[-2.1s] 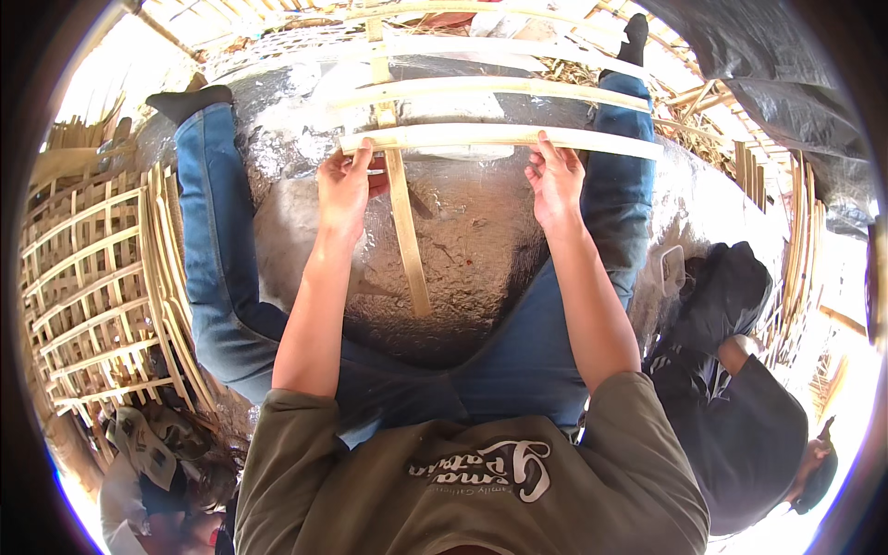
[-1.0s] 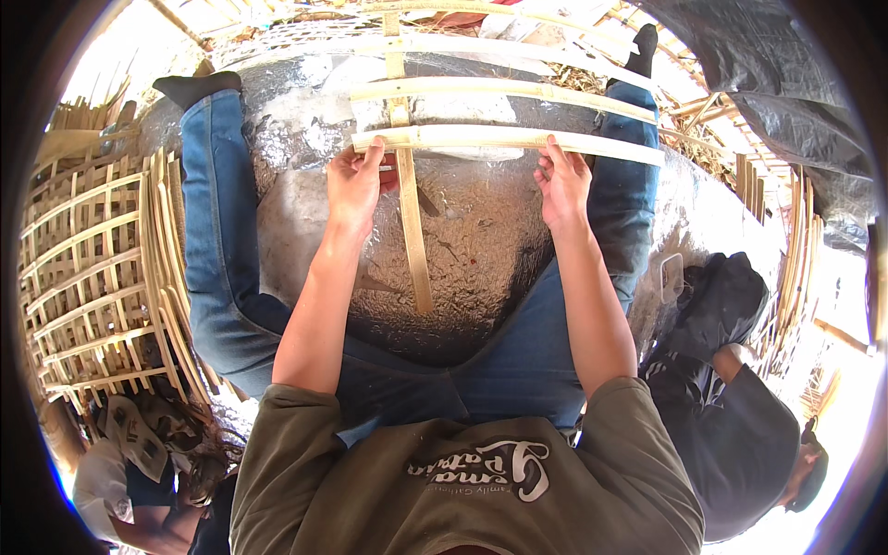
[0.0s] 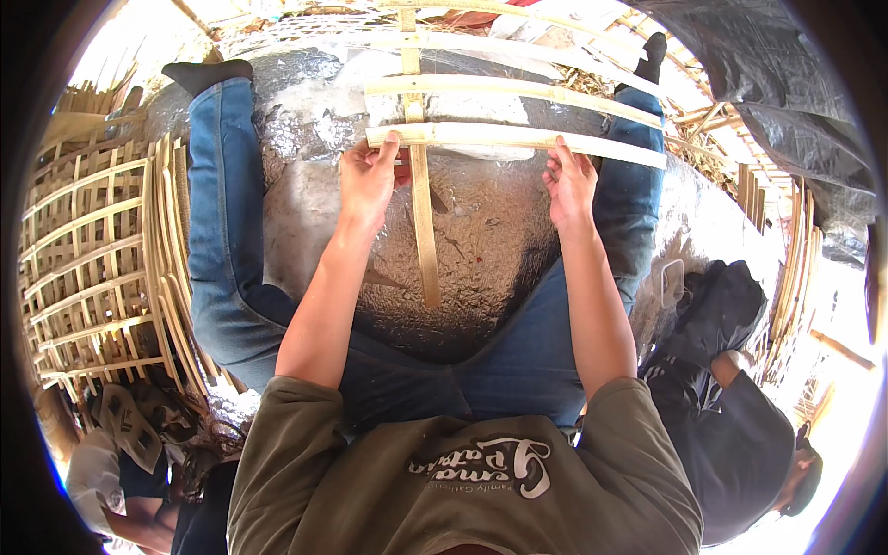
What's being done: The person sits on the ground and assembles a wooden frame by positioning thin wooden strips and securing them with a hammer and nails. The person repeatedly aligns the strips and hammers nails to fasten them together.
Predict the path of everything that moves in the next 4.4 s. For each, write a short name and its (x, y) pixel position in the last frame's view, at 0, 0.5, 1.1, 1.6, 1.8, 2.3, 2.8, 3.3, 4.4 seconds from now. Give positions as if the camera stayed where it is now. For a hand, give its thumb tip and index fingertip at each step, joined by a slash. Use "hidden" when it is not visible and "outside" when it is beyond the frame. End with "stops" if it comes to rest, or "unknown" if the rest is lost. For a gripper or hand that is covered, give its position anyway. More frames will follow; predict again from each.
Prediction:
left hand: (396, 132)/(399, 140) (393, 132)/(396, 140) (395, 133)/(400, 141) (395, 132)/(402, 141) (397, 131)/(403, 137) (398, 131)/(403, 138) (389, 133)/(412, 151) (392, 125)/(436, 148) (525, 184)/(508, 139)

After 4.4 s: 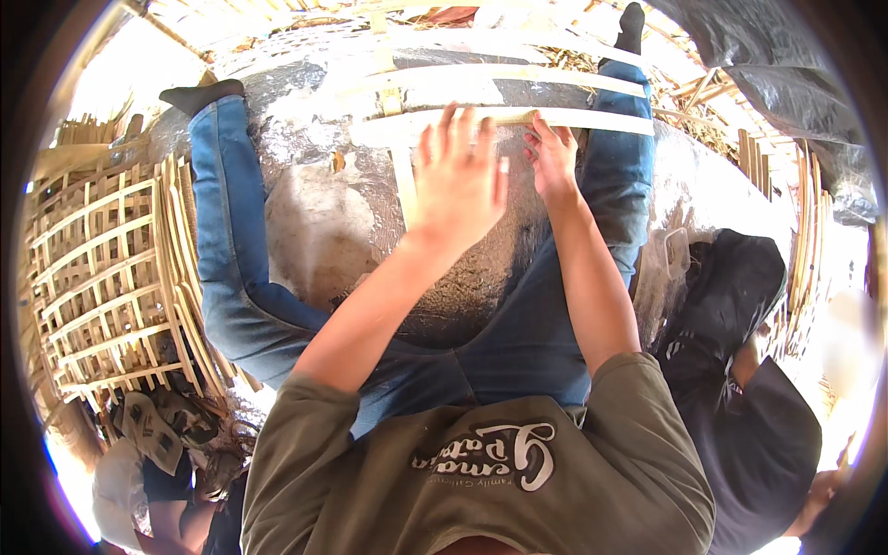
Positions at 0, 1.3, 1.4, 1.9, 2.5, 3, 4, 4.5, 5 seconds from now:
loose bamboo strip: (505, 115) (529, 114) (533, 116) (537, 113) (535, 115) (535, 115) (537, 115) (512, 116) (504, 116)
small metal nail: hidden hidden hidden hidden hidden hidden hidden (657, 205) (487, 122)
left hand: (504, 162)/(482, 120) (515, 169)/(502, 111) stops
right hand: (534, 113)/(538, 114) (693, 234)/(690, 234) (684, 254)/(689, 255) (677, 258)/(679, 255) (671, 248)/(666, 248) (674, 249)/(670, 246) (697, 244)/(697, 235) (664, 208)/(665, 199) (497, 130)/(495, 120)

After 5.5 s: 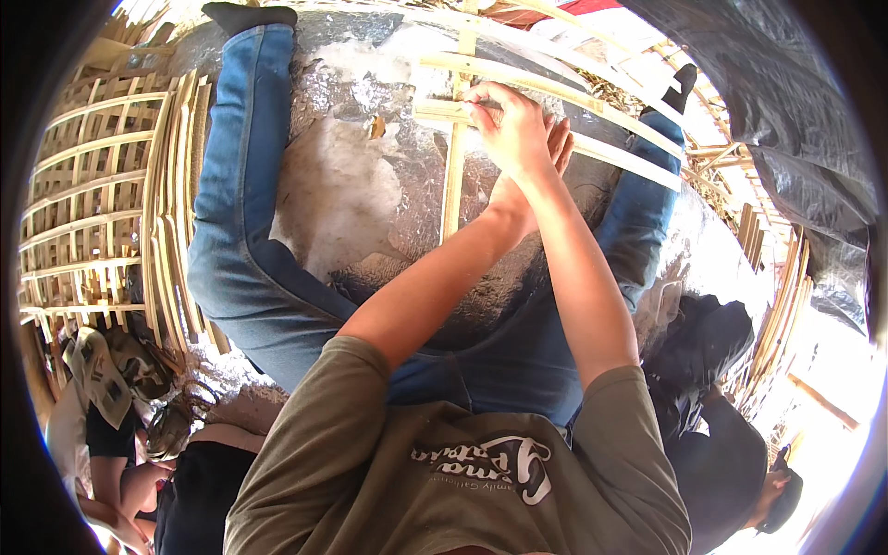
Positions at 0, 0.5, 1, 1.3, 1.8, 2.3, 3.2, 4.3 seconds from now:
loose bamboo strip: (572, 142) (571, 140) (570, 141) (571, 141) (571, 141) (571, 141) (572, 142) (556, 133)

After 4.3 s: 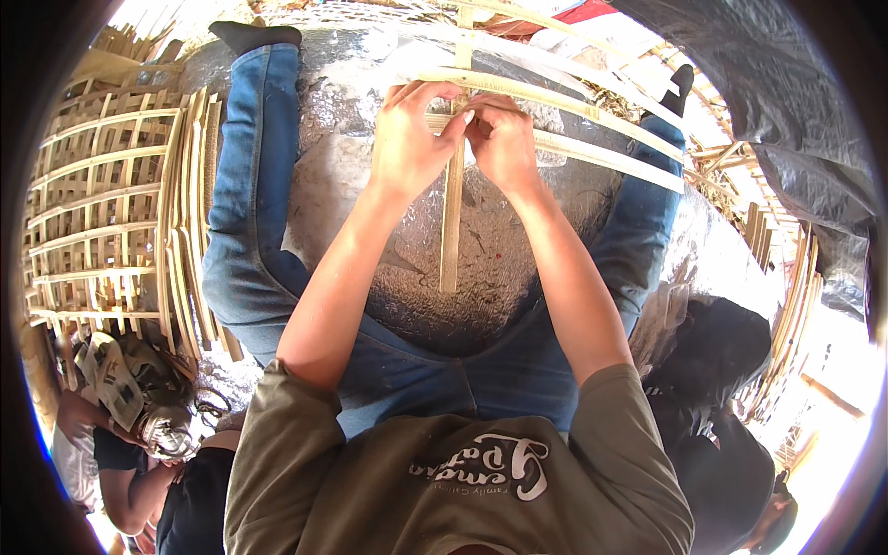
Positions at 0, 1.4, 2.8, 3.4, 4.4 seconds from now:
small metal nail: (468, 112) (464, 120) (461, 122) (462, 121) (449, 118)
left hand: (461, 115)/(455, 95) (461, 119)/(460, 114) (451, 119)/(455, 112) (451, 120)/(454, 111) (440, 117)/(445, 109)
right hand: (475, 121)/(464, 112) (469, 124)/(470, 100) (465, 130)/(472, 99) (463, 124)/(472, 94) (644, 335)/(653, 331)

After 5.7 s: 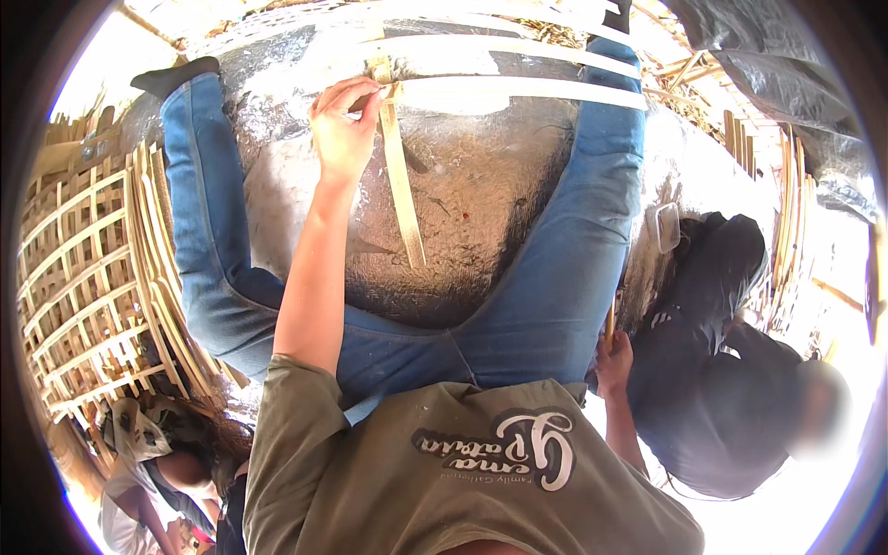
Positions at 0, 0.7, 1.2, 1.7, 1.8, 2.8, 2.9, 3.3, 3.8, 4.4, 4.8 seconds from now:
wooden-handled hammer: (609, 322) (651, 260) (532, 155) (460, 101) (456, 102) (422, 118) (429, 114) (441, 101) (421, 113) (478, 43) (428, 59)
right hand: (601, 337)/(607, 338) (642, 291)/(630, 285) (546, 203)/(540, 178) (496, 150)/(496, 124) (492, 148)/(491, 121) (472, 162)/(467, 130) (474, 160)/(469, 127) (477, 148)/(477, 116) (469, 158)/(465, 122) (492, 88)/(505, 79) (453, 93)/(460, 76)

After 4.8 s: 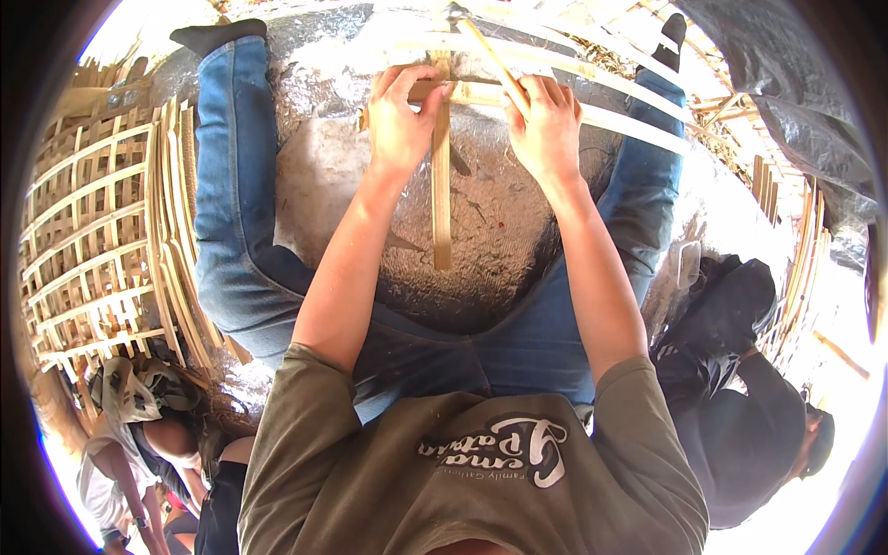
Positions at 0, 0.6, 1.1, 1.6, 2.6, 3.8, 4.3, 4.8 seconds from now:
left hand: (443, 89)/(434, 78) (426, 137)/(398, 147) (451, 152)/(456, 175) (450, 154)/(459, 172) (465, 164)/(452, 86) (449, 154)/(443, 84) (450, 151)/(445, 82) (449, 145)/(444, 80)

